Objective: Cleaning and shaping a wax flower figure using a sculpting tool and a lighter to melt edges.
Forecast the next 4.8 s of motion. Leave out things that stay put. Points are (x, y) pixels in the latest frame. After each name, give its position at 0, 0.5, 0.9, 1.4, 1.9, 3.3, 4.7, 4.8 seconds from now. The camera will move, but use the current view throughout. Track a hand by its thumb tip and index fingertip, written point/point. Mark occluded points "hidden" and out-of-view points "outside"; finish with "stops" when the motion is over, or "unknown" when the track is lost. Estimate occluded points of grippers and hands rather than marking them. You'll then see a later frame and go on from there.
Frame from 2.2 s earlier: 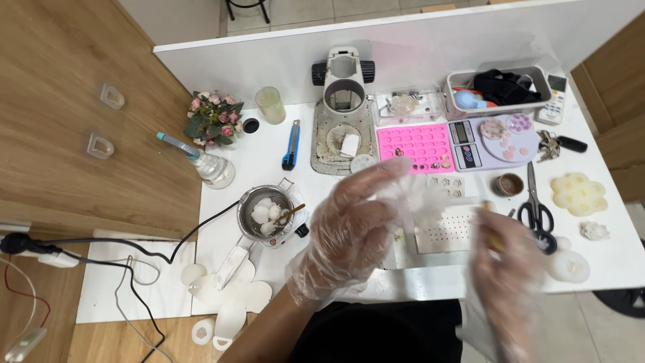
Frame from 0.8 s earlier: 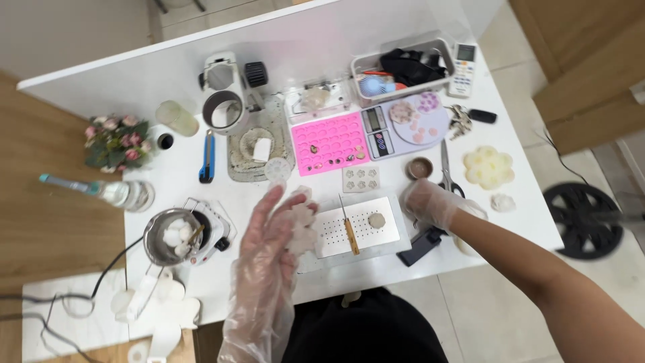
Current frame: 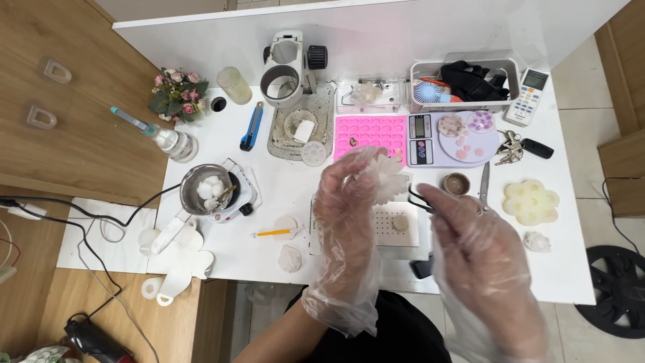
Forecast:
white wax flower: (387, 176) (333, 172) (328, 171) (311, 169) (318, 173) (321, 178) (326, 184) (327, 183)
metal tweezers: (421, 202) (347, 185) (315, 180) (308, 184) (299, 189) (317, 193) (359, 193) (326, 193)
left hand: (366, 178)/(364, 161) (317, 181)/(318, 154) (314, 183)/(319, 172) (291, 170)/(296, 147) (295, 184)/(307, 155) (297, 182)/(313, 156) (288, 167)/(350, 147) (287, 167)/(352, 149)
right hand: (442, 223)/(432, 196) (390, 205)/(384, 185) (370, 201)/(365, 185) (392, 254)/(387, 253) (356, 210)/(348, 188) (370, 211)/(364, 197) (397, 201)/(400, 185) (390, 200)/(385, 184)

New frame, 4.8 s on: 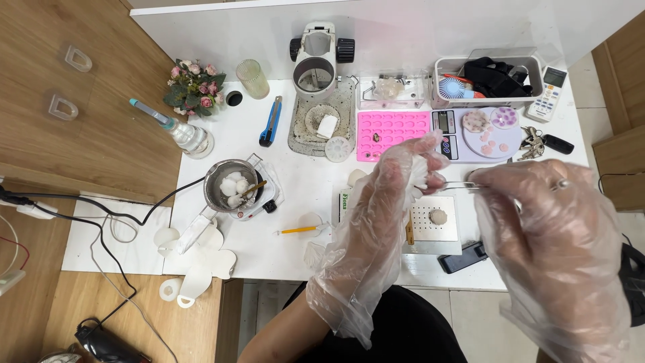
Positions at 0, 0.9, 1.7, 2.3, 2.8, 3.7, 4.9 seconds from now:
white wax flower: (416, 178) (423, 190) (416, 193) (421, 190) (396, 180) (453, 189) (453, 239)
metal tweezers: (464, 186) (445, 190) (497, 195) (439, 195) (593, 194) (531, 231) (532, 260)
left hand: (387, 161)/(432, 143) (392, 171)/(446, 155) (393, 167)/(439, 154) (405, 184)/(427, 157) (352, 145)/(408, 153) (453, 212)/(446, 174) (457, 260)/(445, 227)
right hand: (485, 194)/(485, 177) (474, 196)/(460, 179) (514, 200)/(513, 196) (419, 203)/(424, 187) (529, 181)/(514, 212) (489, 199)/(490, 188) (489, 229)/(488, 218)

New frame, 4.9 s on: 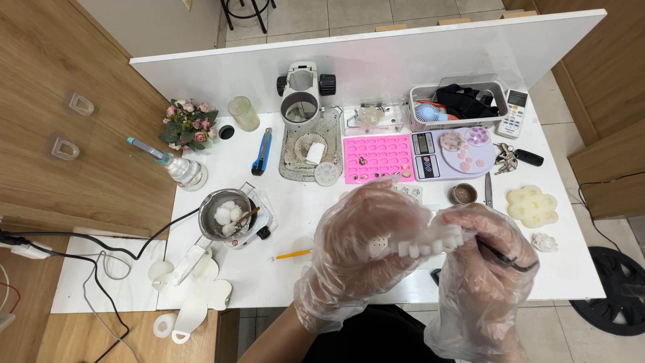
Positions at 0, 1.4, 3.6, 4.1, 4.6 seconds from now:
white wax flower: (430, 242) (119, 357) outside outside outside
left hand: (432, 257)/(418, 228) outside/(112, 359) outside outside outside
right hand: (464, 232)/(461, 222) (406, 165)/(410, 160) outside outside outside/(174, 362)

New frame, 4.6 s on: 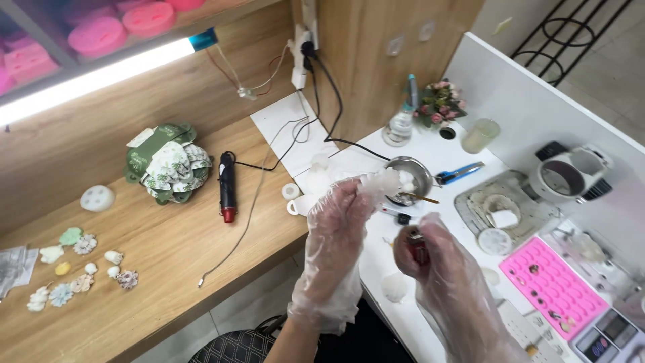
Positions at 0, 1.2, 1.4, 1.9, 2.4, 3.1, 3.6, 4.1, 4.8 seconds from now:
white wax flower: (381, 185) (462, 214) (458, 213) (464, 214) (464, 213) (480, 226) (489, 232) (482, 239) (520, 297)
red lighter: (417, 247) (508, 268) (506, 267) (520, 269) (508, 265) (584, 248) (567, 247) (598, 269) (640, 324)
left hand: (365, 196)/(365, 188) (444, 240)/(436, 230) (442, 240)/(434, 229) (449, 241)/(440, 230) (449, 241)/(442, 229) (457, 251)/(453, 240) (478, 263)/(475, 245) (490, 264)/(471, 234) (530, 306)/(523, 291)
right hand: (430, 218)/(420, 243) (505, 225)/(470, 268) (496, 227)/(473, 275) (495, 231)/(472, 269) (506, 226)/(476, 255) (518, 238)/(535, 217) (494, 241)/(501, 218) (516, 245)/(520, 235) (540, 301)/(542, 272)

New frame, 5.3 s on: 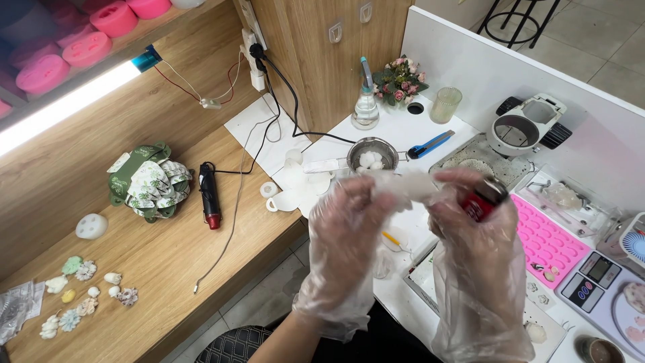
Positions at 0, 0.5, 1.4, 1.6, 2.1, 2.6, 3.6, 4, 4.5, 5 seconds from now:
white wax flower: (405, 188) (353, 170) (361, 170) (360, 170) (361, 170) (359, 169) (395, 183) (396, 186) (389, 192) (390, 192)
red lighter: (482, 200) (376, 213) (377, 204) (376, 204) (377, 205) (376, 205) (439, 184) (454, 187) (453, 200) (453, 201)
left hand: (389, 200)/(385, 185) (340, 191)/(336, 180) (350, 189)/(347, 183) (350, 186)/(350, 182) (352, 187)/(349, 183) (350, 189)/(346, 183) (377, 205)/(377, 189) (385, 201)/(383, 184) (392, 207)/(388, 186) (397, 206)/(390, 185)
right hand: (442, 197)/(445, 188) (386, 185)/(377, 227) (387, 177)/(374, 214) (389, 180)/(373, 217) (391, 181)/(375, 220) (391, 181)/(374, 219) (400, 193)/(412, 172) (426, 190)/(427, 180) (419, 198)/(419, 192) (417, 195)/(414, 190)

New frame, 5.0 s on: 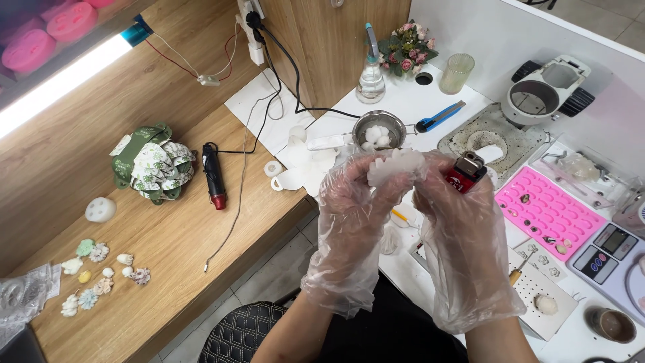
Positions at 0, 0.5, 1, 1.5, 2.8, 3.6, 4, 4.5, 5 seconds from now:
white wax flower: (396, 167) (444, 169) (533, 189) outside outside (626, 348) (623, 343) outside (588, 288)
red lighter: (465, 173) (513, 187) (601, 238) outside outside outside outside outside outside
left hand: (405, 182)/(397, 160) (448, 184)/(439, 148) (535, 196)/(545, 163) outside outside outside outside outside (603, 266)/(611, 246)
right hand: (425, 170)/(422, 164) (470, 183)/(472, 168) (545, 214)/(552, 201) outside outside outside (637, 359)/outside outside (587, 292)/(607, 288)

